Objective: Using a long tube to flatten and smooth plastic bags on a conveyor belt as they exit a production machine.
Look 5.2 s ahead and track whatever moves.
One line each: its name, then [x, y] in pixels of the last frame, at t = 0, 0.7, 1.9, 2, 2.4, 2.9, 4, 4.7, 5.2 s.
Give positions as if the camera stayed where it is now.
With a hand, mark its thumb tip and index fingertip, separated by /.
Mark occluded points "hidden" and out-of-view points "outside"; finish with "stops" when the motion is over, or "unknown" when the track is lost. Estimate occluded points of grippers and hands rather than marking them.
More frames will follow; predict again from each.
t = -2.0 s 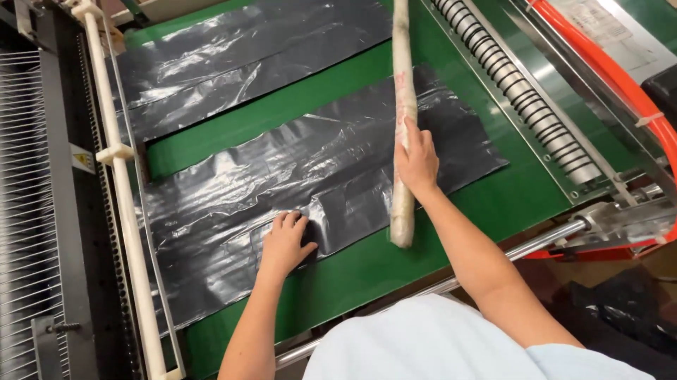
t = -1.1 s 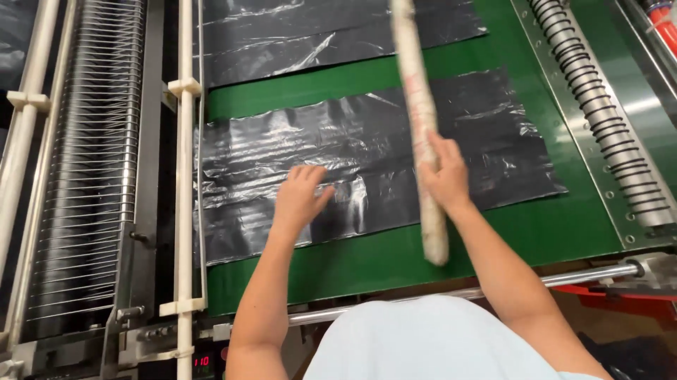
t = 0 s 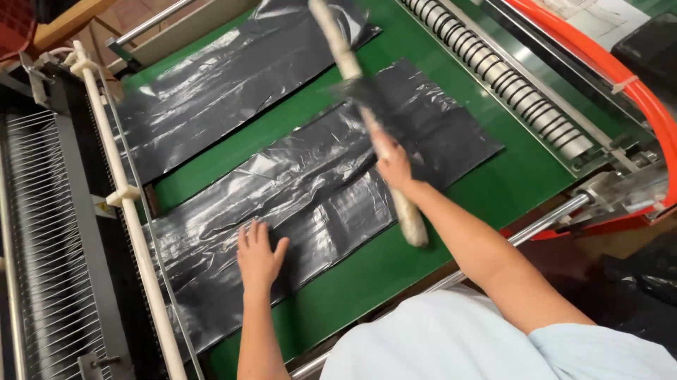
long white wrapped tube: [365, 106] [349, 92] [336, 98] [337, 94] [332, 99] [190, 213] [330, 105] [226, 188] [349, 100]
left hand: [286, 240]/[264, 226] [265, 231]/[250, 218] [312, 255]/[295, 230] [330, 262]/[318, 233] [333, 245]/[332, 242] [328, 288]/[322, 292] [291, 242]/[272, 220] [227, 237]/[208, 227] [317, 257]/[299, 228]
right hand: [383, 156]/[376, 131] [368, 165]/[367, 128] [369, 164]/[364, 136] [371, 162]/[365, 134] [363, 167]/[358, 135] [323, 255]/[302, 243] [363, 173]/[357, 144] [318, 236]/[301, 218] [373, 158]/[367, 130]

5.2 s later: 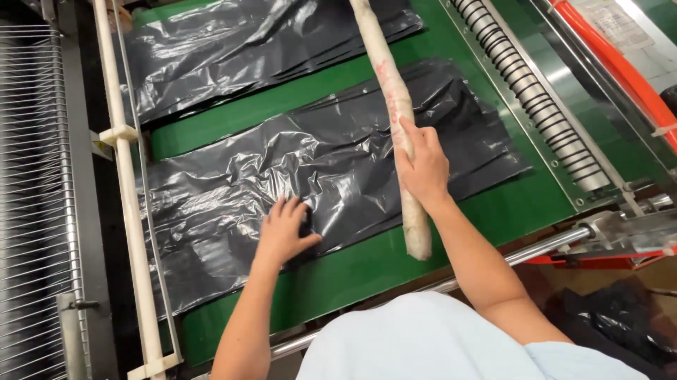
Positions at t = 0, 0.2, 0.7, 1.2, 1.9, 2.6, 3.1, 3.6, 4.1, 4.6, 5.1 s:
long white wrapped tube: [391, 87] [393, 87] [388, 96] [228, 165] [393, 99] [240, 138] [369, 96] [401, 92] [307, 112] [275, 129] [378, 81]
left hand: [319, 239]/[305, 207] [339, 251]/[330, 212] [328, 228]/[321, 202] [246, 202]/[226, 193] [303, 227]/[286, 205] [211, 200]/[190, 194] [271, 212]/[250, 195] [309, 241]/[300, 216] [257, 200]/[238, 183] [267, 203]/[242, 185] [326, 251]/[319, 218]
right hand: [401, 150]/[402, 121] [404, 150]/[406, 120] [411, 147]/[410, 116] [334, 227]/[318, 210] [403, 158]/[404, 135] [337, 233]/[319, 204] [387, 168]/[385, 137] [413, 156]/[407, 127] [357, 193]/[349, 167] [349, 201]/[344, 176] [407, 155]/[408, 118]

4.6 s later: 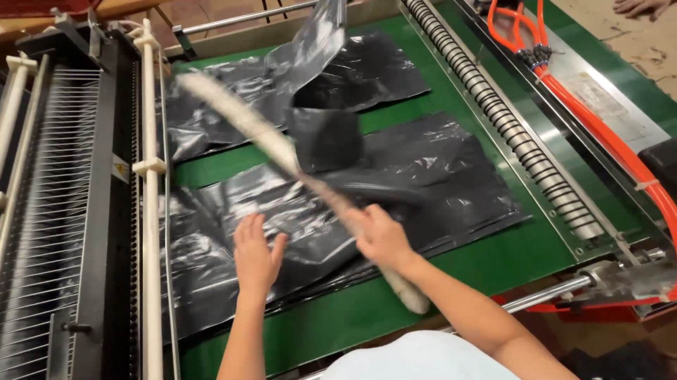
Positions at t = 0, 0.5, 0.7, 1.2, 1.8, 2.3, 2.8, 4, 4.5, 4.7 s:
long white wrapped tube: [296, 169] [390, 132] [408, 143] [416, 130] [336, 153] [418, 146] [350, 145] [413, 149] [213, 228] [224, 207]
left hand: [283, 236]/[262, 218] [334, 289]/[329, 256] [328, 280]/[329, 266] [338, 269]/[324, 261] [301, 254]/[284, 231] [323, 277]/[315, 257] [266, 233]/[256, 219] [302, 266]/[294, 243] [245, 261]/[247, 225] [247, 251]/[227, 226]
right hand: [360, 239]/[357, 215] [415, 198]/[416, 166] [440, 184]/[439, 164] [434, 193]/[439, 167] [380, 224]/[373, 199] [422, 205]/[424, 182] [379, 225]/[374, 196] [415, 202]/[417, 177] [333, 294]/[311, 270] [333, 298]/[310, 275]

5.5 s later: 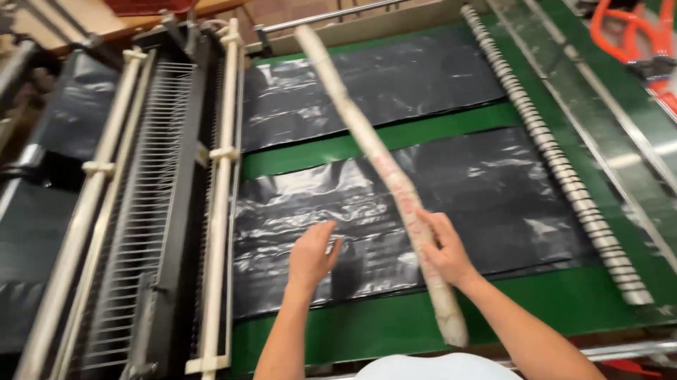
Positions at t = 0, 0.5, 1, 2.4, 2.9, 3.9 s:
long white wrapped tube: [381, 160] [384, 164] [300, 187] [479, 128] [462, 150] [288, 189]
left hand: [338, 240]/[336, 224] [333, 233]/[328, 221] [334, 239]/[320, 216] [366, 285]/[380, 282] [380, 282]/[384, 276] [305, 225]/[293, 213]
right hand: [423, 247]/[417, 211] [421, 241]/[415, 207] [378, 282]/[363, 251] [477, 204]/[479, 177] [471, 208]/[473, 179] [375, 282]/[354, 261]

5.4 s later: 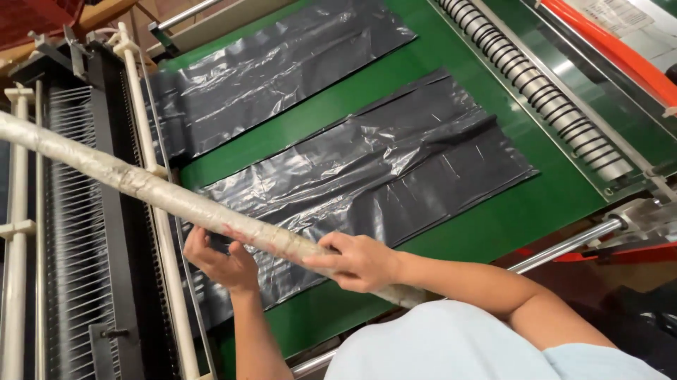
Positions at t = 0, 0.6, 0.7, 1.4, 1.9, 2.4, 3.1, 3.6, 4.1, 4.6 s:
long white wrapped tube: [206, 213] [389, 107] [399, 106] [313, 127] [233, 209] [374, 102] [317, 120] [243, 187] [373, 102] [361, 103]
left hand: [239, 248]/[201, 228] [302, 234]/[281, 217] [310, 241]/[291, 219] [347, 255]/[349, 249] [382, 313]/[374, 312] [347, 265]/[341, 232] [331, 233]/[317, 232] [254, 226]/[234, 222] [325, 254]/[311, 226] [313, 242]/[301, 221]
right hand: [335, 271]/[307, 262] [406, 165]/[401, 145] [410, 160]/[401, 136] [367, 201]/[355, 167] [336, 252]/[307, 234] [402, 160]/[398, 133] [367, 197]/[355, 165] [331, 247]/[310, 228] [393, 174]/[384, 144] [389, 181]/[380, 147]

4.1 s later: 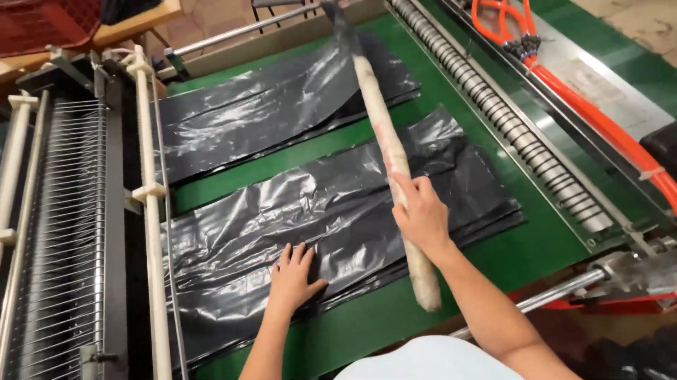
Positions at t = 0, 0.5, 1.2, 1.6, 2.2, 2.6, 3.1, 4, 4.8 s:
long white wrapped tube: [386, 137] [374, 137] [249, 218] [392, 136] [340, 147] [208, 239] [366, 152] [263, 184] [378, 150]
left hand: [324, 284]/[311, 253] [313, 270]/[303, 247] [256, 253]/[232, 244] [303, 281]/[289, 252] [272, 247]/[255, 237] [227, 272]/[199, 248] [283, 256]/[262, 242] [249, 256]/[230, 237] [290, 264]/[271, 246]
right hand: [400, 206]/[393, 177] [396, 213]/[390, 180] [347, 273]/[323, 251] [410, 196]/[405, 167] [380, 221]/[371, 191] [329, 308]/[300, 292] [387, 213]/[385, 185] [358, 261]/[340, 235] [391, 207]/[399, 196]

